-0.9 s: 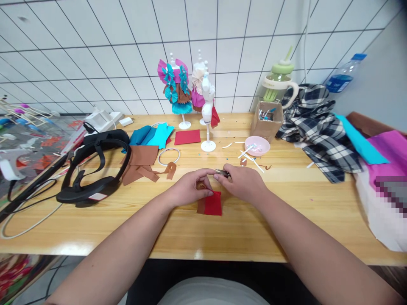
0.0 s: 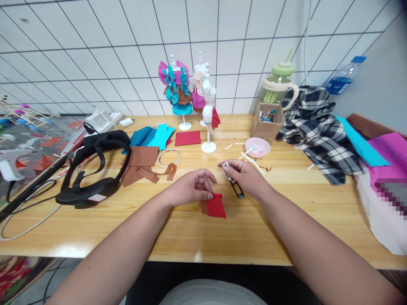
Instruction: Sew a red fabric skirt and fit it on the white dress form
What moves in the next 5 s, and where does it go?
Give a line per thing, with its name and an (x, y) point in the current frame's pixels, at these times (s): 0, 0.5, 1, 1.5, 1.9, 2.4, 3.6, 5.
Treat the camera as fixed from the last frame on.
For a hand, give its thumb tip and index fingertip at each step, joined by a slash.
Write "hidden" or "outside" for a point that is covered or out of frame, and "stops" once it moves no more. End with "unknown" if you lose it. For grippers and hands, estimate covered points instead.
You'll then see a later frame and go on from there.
small red fabric piece: (216, 206) (222, 211) (224, 206) (219, 211) (219, 213) (218, 205) (215, 194) (215, 194)
black thread snips: (234, 184) (220, 178) (216, 176) (217, 177) (218, 179) (203, 171) stops
left hand: (215, 200)/(215, 186) (218, 206)/(224, 202) (223, 201)/(226, 203) (219, 202)/(225, 204) (221, 203)/(227, 206) (216, 194)/(221, 191) (215, 185)/(212, 170) (215, 184)/(212, 168)
right hand: (223, 168)/(220, 168) (217, 175)/(223, 170) (215, 175)/(222, 173) (220, 172)/(220, 172) (222, 175)/(226, 175) (233, 163)/(233, 161) (219, 179)/(216, 181) (215, 184)/(216, 185)

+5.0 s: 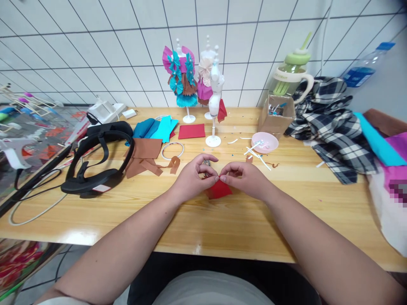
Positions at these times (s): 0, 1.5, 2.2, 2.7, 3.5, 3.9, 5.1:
small red fabric piece: (219, 189) (210, 171) (221, 192) (221, 189) (221, 188) (221, 188) (219, 168)
left hand: (220, 179)/(216, 162) (207, 165)/(205, 164) (218, 182)/(218, 179) (213, 179)/(213, 180) (213, 177)/(213, 180) (210, 183)/(212, 187) (220, 190)/(219, 173)
right hand: (220, 179)/(220, 180) (241, 160)/(235, 154) (226, 180)/(223, 181) (225, 179)/(222, 176) (230, 178)/(225, 180) (233, 179)/(227, 183) (228, 178)/(227, 180)

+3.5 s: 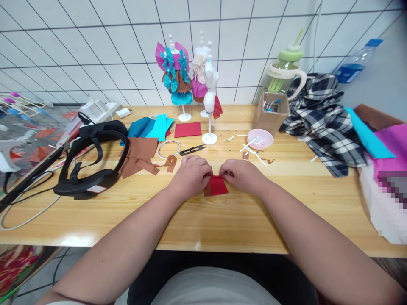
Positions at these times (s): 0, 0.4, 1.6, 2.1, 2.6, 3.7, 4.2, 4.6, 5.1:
small red fabric piece: (218, 186) (218, 186) (216, 166) stops
left hand: (210, 175)/(210, 178) (206, 180)/(209, 184) (217, 187)/(216, 170) (213, 173)/(211, 173) (210, 171)/(211, 174) (207, 169)/(204, 171) (207, 168)/(204, 163) (205, 168)/(204, 160) (186, 155)/(187, 145)
right hand: (227, 175)/(221, 177) (230, 176)/(224, 180) (224, 175)/(224, 177) (220, 172)/(220, 172) (221, 170)/(221, 172) (220, 167)/(222, 172) (221, 170)/(224, 168) (225, 163)/(229, 164) (224, 167)/(227, 168)

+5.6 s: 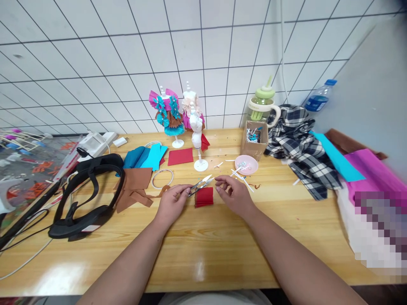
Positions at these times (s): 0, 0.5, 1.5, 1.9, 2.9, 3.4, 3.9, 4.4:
black thread snips: (200, 186) (205, 189) (193, 181) (192, 180) (209, 191) (205, 190) (209, 192) (211, 191)
left hand: (189, 190)/(193, 188) (194, 192)/(198, 190) (186, 186)/(186, 183) (184, 183)/(181, 177) (197, 195)/(190, 191) (194, 193)/(187, 187) (198, 196)/(190, 189) (199, 198)/(192, 191)
right hand: (218, 189)/(215, 180) (219, 186)/(218, 182) (227, 177)/(223, 179) (227, 178)/(221, 178) (225, 188)/(222, 190) (218, 188)/(216, 188) (224, 190)/(222, 192) (225, 185)/(221, 187)

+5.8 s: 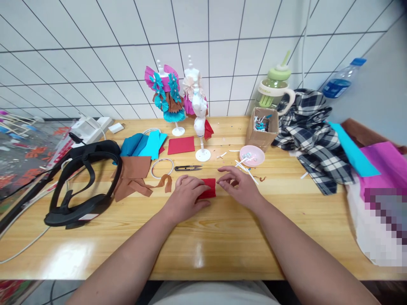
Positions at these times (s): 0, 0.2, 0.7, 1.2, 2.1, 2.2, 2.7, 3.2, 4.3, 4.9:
small red fabric piece: (207, 188) (207, 188) (206, 187) (210, 188) (207, 194) (207, 194) (208, 196) stops
left hand: (209, 202)/(211, 191) (206, 196)/(210, 190) (203, 192)/(206, 192) (207, 197)/(209, 189) (203, 192)/(205, 192) (208, 199)/(207, 188) (204, 193)/(206, 193) (204, 192)/(207, 192) (208, 191)/(208, 192) (208, 193)/(210, 192)
right hand: (221, 183)/(218, 172) (216, 196)/(212, 176) (213, 195)/(210, 173) (215, 188)/(214, 172) (214, 192)/(209, 171) (215, 191)/(210, 170) (215, 191)/(211, 170) (212, 196)/(209, 172) (212, 191)/(207, 176) (211, 192)/(210, 192)

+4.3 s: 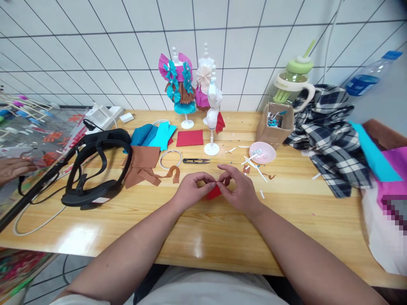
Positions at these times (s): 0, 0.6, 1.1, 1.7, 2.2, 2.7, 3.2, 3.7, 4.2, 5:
small red fabric piece: (214, 191) (216, 192) (215, 190) (216, 189) (218, 189) (222, 164) (215, 178) (214, 183) stops
left hand: (217, 184)/(216, 185) (216, 186)/(217, 185) (208, 184)/(212, 184) (208, 184)/(212, 186) (208, 190)/(213, 192) (204, 176)/(205, 164) (211, 185)/(211, 179) (208, 180)/(211, 173) (214, 186)/(217, 185) (212, 187)/(213, 185)
right hand: (220, 184)/(217, 169) (219, 185)/(218, 185) (220, 185)/(216, 178) (225, 182)/(219, 183) (226, 180)/(221, 177) (232, 171)/(230, 171) (223, 185)/(221, 179) (222, 186)/(219, 182) (221, 188)/(219, 185) (222, 184)/(220, 185)

